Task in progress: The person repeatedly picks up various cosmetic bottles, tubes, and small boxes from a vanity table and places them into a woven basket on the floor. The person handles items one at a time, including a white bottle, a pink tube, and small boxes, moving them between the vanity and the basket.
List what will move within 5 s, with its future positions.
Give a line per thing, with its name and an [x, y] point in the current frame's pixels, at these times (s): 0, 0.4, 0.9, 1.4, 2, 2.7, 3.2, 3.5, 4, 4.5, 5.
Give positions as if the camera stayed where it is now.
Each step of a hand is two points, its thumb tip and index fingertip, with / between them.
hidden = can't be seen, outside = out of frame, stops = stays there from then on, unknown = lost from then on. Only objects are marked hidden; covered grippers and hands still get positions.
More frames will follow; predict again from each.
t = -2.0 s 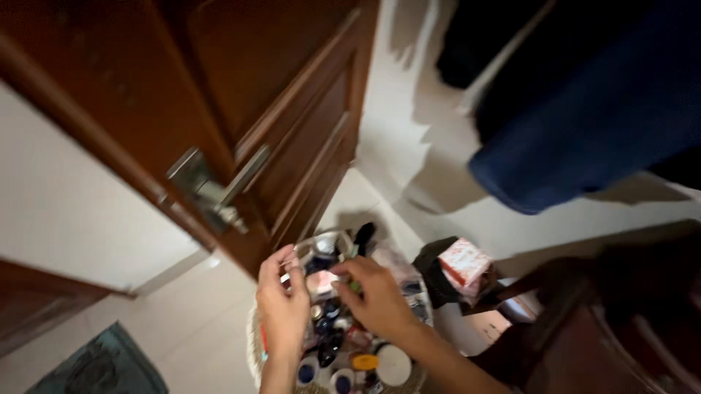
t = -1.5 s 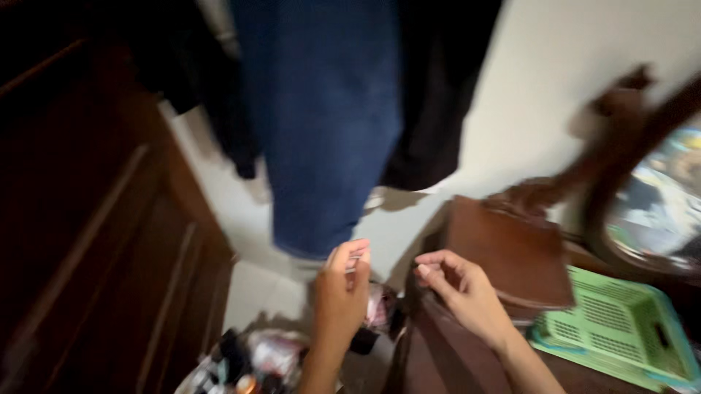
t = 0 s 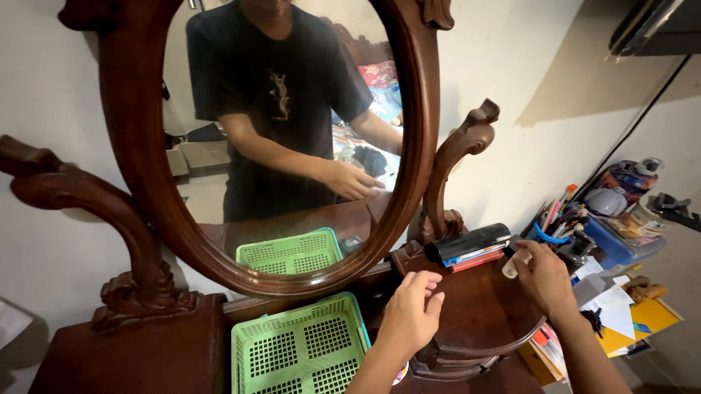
small clear bottle with beige cap: [515, 264] [458, 288] [285, 346] outside outside outside outside outside hidden hidden hidden
left hand: [441, 296]/[436, 280] [446, 311]/[433, 279] [296, 355]/[283, 327] outside outside outside outside outside outside outside [194, 377]/[205, 362]
right hand: [516, 261]/[518, 242] [467, 283]/[464, 262] [279, 365]/[274, 331] outside outside outside outside outside outside outside [313, 346]/[312, 334]

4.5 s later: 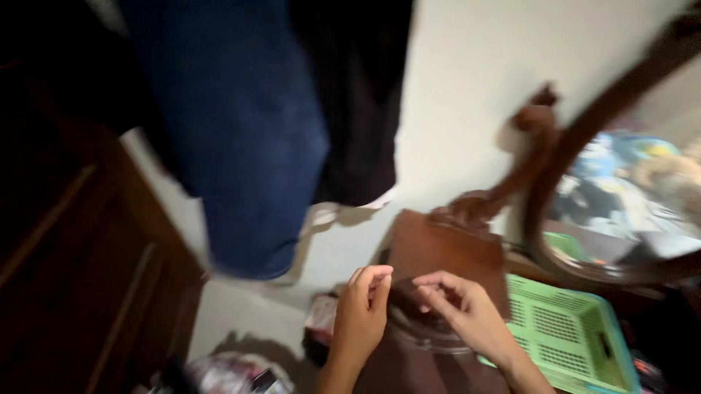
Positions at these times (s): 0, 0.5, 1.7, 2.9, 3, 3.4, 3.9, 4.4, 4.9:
small black square case with shiny logo: hidden hidden [638, 354] [290, 380] outside outside outside outside hidden
left hand: [386, 278]/[387, 271] [605, 281]/[604, 277] [625, 336]/[613, 326] [288, 372]/[284, 363] outside/[257, 389] outside outside outside [276, 377]/[278, 369]
right hand: [425, 293]/[416, 285] [644, 322]/[631, 313] [640, 377]/[647, 333] outside/[273, 359] outside/[262, 376] outside outside outside outside/[303, 361]

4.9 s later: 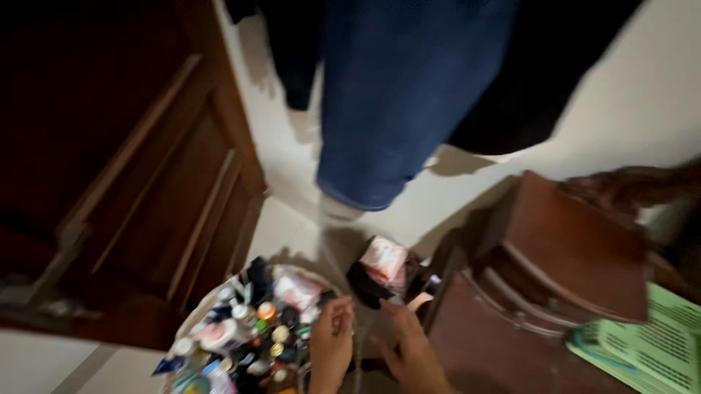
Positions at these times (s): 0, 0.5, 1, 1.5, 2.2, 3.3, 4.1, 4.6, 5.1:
small pink and white box: outside outside outside outside outside outside outside [550, 254] [341, 340]
round white jar with yellow lid: hidden hidden hidden hidden outside outside outside [596, 300] [395, 362]
left hand: [348, 311]/[349, 304] [553, 289]/[549, 286] outside outside outside outside/[686, 346] outside/[695, 310] [535, 255]/[517, 239] [330, 339]/[313, 315]
right hand: [378, 340]/[386, 306] [626, 325]/[639, 304] outside outside outside outside outside [592, 332]/[601, 258] outside/[387, 327]

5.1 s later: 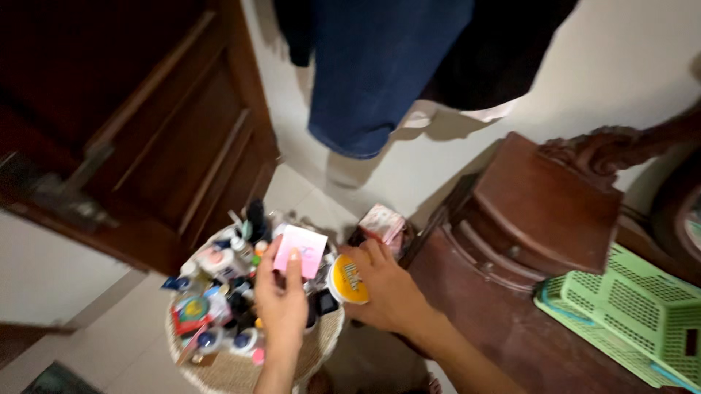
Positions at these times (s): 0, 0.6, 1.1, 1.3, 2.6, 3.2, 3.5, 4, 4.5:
small pink and white box: [300, 252] [209, 369] [231, 385] [236, 390] [247, 365] [205, 377] hidden hidden hidden
round white jar with yellow lid: [349, 280] outside outside [253, 392] [252, 356] hidden hidden hidden hidden
left hand: [294, 254]/[284, 236] [203, 374]/[197, 364] [224, 386]/[222, 381] [229, 392]/[226, 388] [239, 369]/[233, 362] [219, 309]/[218, 305] [266, 244]/[272, 240] [501, 179]/[503, 170] outside
right hand: [344, 307]/[342, 248] outside/[247, 374] outside/[251, 375] outside/[248, 367] outside/[261, 368] [253, 350]/[248, 326] [314, 295]/[317, 273] [561, 243]/[560, 229] outside

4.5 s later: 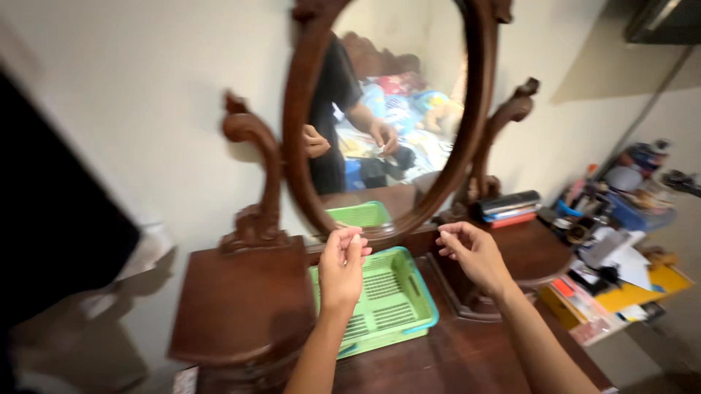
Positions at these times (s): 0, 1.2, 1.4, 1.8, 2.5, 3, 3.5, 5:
long black case: [505, 204] [498, 200] [505, 195] [497, 216] [483, 234] [495, 237] [434, 249] outside
slim blue and white box: [512, 213] [512, 213] [512, 213] [512, 213] [498, 208] [497, 222] [421, 229] outside
left hand: [357, 238]/[361, 231] [476, 214]/[471, 212] [489, 213]/[473, 208] [492, 216]/[492, 219] [484, 228]/[473, 236] [485, 225]/[482, 229] [422, 232]/[420, 237] outside
right hand: [447, 235]/[441, 233] [511, 209]/[500, 191] [520, 205]/[508, 187] [501, 232]/[499, 212] [512, 216]/[506, 194] [506, 236]/[508, 212] [435, 241]/[423, 239] outside

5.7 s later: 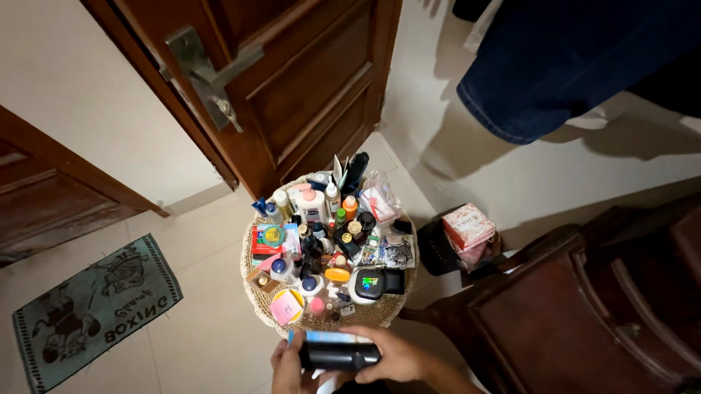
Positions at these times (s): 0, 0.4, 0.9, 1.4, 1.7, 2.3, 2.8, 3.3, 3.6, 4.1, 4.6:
long black case: [340, 356] [368, 352] [362, 344] [352, 331] [352, 332] [350, 329] [328, 340] hidden hidden hidden hidden
slim blue and white box: [329, 338] [359, 340] [351, 335] [345, 323] hidden hidden hidden hidden hidden hidden hidden
left hand: [297, 330]/[303, 334] [334, 343]/[331, 346] [337, 338]/[326, 349] [334, 341]/[313, 347] [329, 344]/[313, 347] [342, 342]/[318, 355] [366, 284]/[355, 281] [548, 212]/[530, 199] outside outside outside
right hand: [358, 383]/[338, 330] [381, 350]/[386, 328] [374, 337]/[379, 324] [370, 329]/[379, 313] [370, 330]/[378, 313] [376, 321]/[390, 302] [395, 291]/[393, 284] [639, 245]/[606, 234] outside outside outside

